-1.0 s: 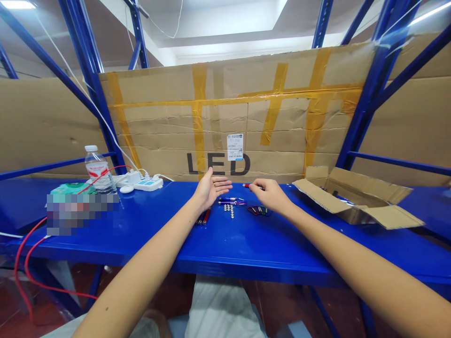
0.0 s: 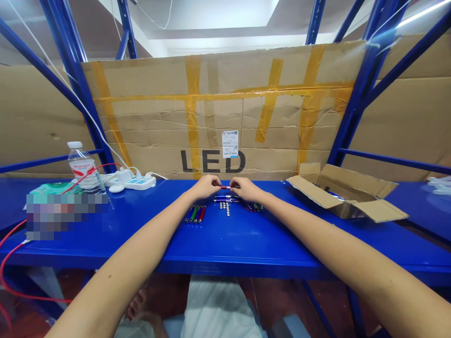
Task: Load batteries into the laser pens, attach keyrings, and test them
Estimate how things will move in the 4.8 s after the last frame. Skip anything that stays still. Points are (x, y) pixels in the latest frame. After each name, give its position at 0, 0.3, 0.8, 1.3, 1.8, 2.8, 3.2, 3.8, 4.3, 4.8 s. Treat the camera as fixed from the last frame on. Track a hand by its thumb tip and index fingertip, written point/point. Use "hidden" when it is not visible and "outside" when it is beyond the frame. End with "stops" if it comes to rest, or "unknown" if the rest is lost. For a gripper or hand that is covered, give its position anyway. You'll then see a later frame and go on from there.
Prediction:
red laser pen: (202, 214) (202, 214) (202, 214) (202, 214) (202, 214) (202, 214) (202, 214) (224, 207) (245, 200) (245, 195)
left hand: (220, 188)/(222, 187) (220, 189)/(221, 190) (221, 189)/(221, 191) (221, 193)/(221, 195) (220, 195)/(222, 196) (217, 190)/(217, 192) (204, 204)/(204, 206) (206, 207)/(207, 208) (214, 213)/(215, 213) (228, 214)/(229, 215)
right hand: (232, 189)/(230, 188) (231, 188)/(229, 190) (238, 189)/(232, 190) (236, 195)/(231, 196) (236, 196)/(231, 198) (236, 197)/(231, 190) (213, 217)/(201, 217) (215, 229)/(212, 233) (247, 207)/(243, 201) (247, 201)/(239, 193)

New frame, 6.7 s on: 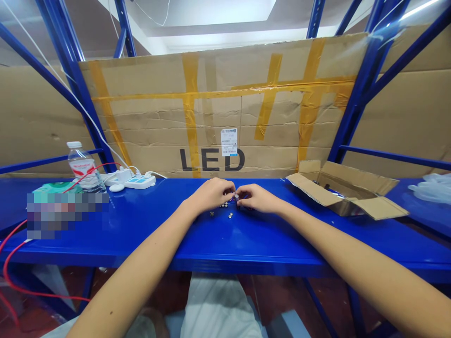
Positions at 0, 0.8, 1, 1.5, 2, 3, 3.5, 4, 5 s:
red laser pen: (237, 196) (240, 194) (240, 191) (261, 175) (278, 179) (238, 186) (241, 186) (239, 190) (237, 192)
silver button battery: (230, 215) (230, 215) (230, 215) (230, 215) (230, 215) (230, 215) (230, 215) (226, 215) (234, 188)
left hand: (233, 194)/(234, 195) (229, 208)/(231, 211) (233, 215)/(232, 215) (230, 219)/(236, 218) (233, 214)/(233, 215) (237, 186)/(237, 187) (230, 188)/(234, 189) (224, 215)/(227, 217) (230, 189)/(233, 191)
right hand: (239, 204)/(237, 202) (243, 198)/(237, 197) (239, 194)/(238, 190) (259, 175)/(260, 172) (278, 182)/(277, 181) (238, 190)/(234, 189) (240, 189)/(236, 187) (240, 193)/(237, 192) (238, 197)/(235, 197)

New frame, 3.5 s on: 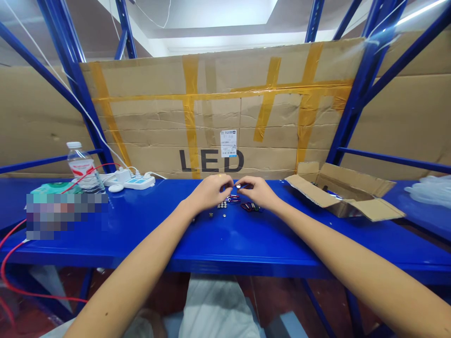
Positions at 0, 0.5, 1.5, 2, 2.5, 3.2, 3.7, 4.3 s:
red laser pen: (240, 187) (238, 191) (236, 193) (236, 191) (233, 195) (232, 191) (234, 191) (237, 191)
silver button battery: (224, 215) (225, 215) (232, 189) hidden hidden hidden hidden hidden
small metal pen end cap: (211, 215) (211, 215) (211, 215) (211, 215) (212, 212) (228, 189) (229, 191) (232, 190)
left hand: (229, 189)/(233, 190) (223, 216)/(226, 218) (229, 190)/(232, 192) (227, 186)/(232, 186) (209, 212)/(214, 214) (227, 192)/(228, 192) (229, 193)/(230, 193) (231, 193)/(232, 193)
right hand: (239, 190)/(235, 188) (239, 194)/(236, 193) (237, 198)/(234, 198) (234, 195)/(233, 194) (233, 199)/(231, 198) (233, 195)/(228, 193) (238, 192)/(234, 194) (237, 195)/(238, 191)

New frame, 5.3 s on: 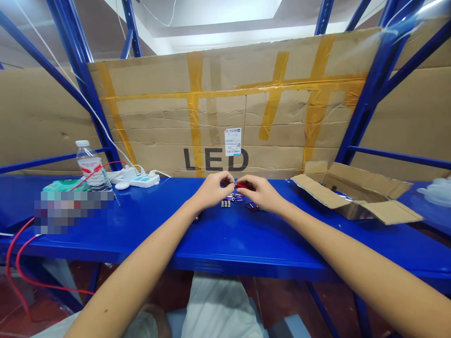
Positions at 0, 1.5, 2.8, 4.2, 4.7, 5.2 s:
left hand: (234, 187)/(235, 186) (241, 185)/(240, 185) (235, 191)/(240, 183) (232, 183)/(232, 182) (239, 189)/(238, 185) (205, 155)/(225, 163)
right hand: (237, 190)/(235, 186) (244, 185)/(246, 185) (245, 189)/(236, 189) (247, 184)/(240, 183) (240, 189)/(243, 197) (243, 185)/(242, 189)

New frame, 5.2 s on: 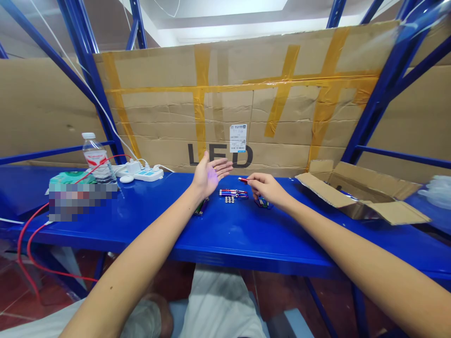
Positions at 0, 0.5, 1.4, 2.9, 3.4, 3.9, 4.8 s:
red laser pen: (245, 180) (247, 180) (248, 178) (254, 176) stops
right hand: (247, 181)/(247, 185) (248, 181)/(248, 184) (251, 179)/(249, 184) (254, 177)/(255, 183) (255, 175)/(257, 182) (255, 175)/(257, 183) (252, 176)/(253, 183)

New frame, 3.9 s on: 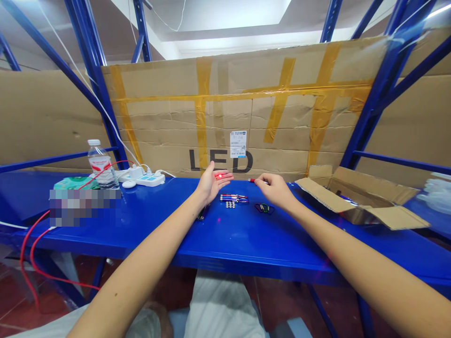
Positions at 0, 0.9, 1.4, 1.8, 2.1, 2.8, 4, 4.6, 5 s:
red laser pen: (255, 180) (254, 182) (234, 182) (232, 184) (233, 182) (231, 193) stops
left hand: (213, 160)/(230, 168) (215, 161)/(231, 170) (233, 184)/(236, 184) (227, 184)/(229, 184) (226, 179)/(228, 179) (226, 190)/(226, 193) unknown
right hand: (256, 181)/(258, 188) (253, 181)/(254, 188) (238, 183)/(234, 186) (240, 186)/(236, 185) (240, 185)/(237, 184) (239, 192)/(241, 195) (247, 181)/(248, 185) (238, 183)/(236, 187) (208, 218)/(201, 212)

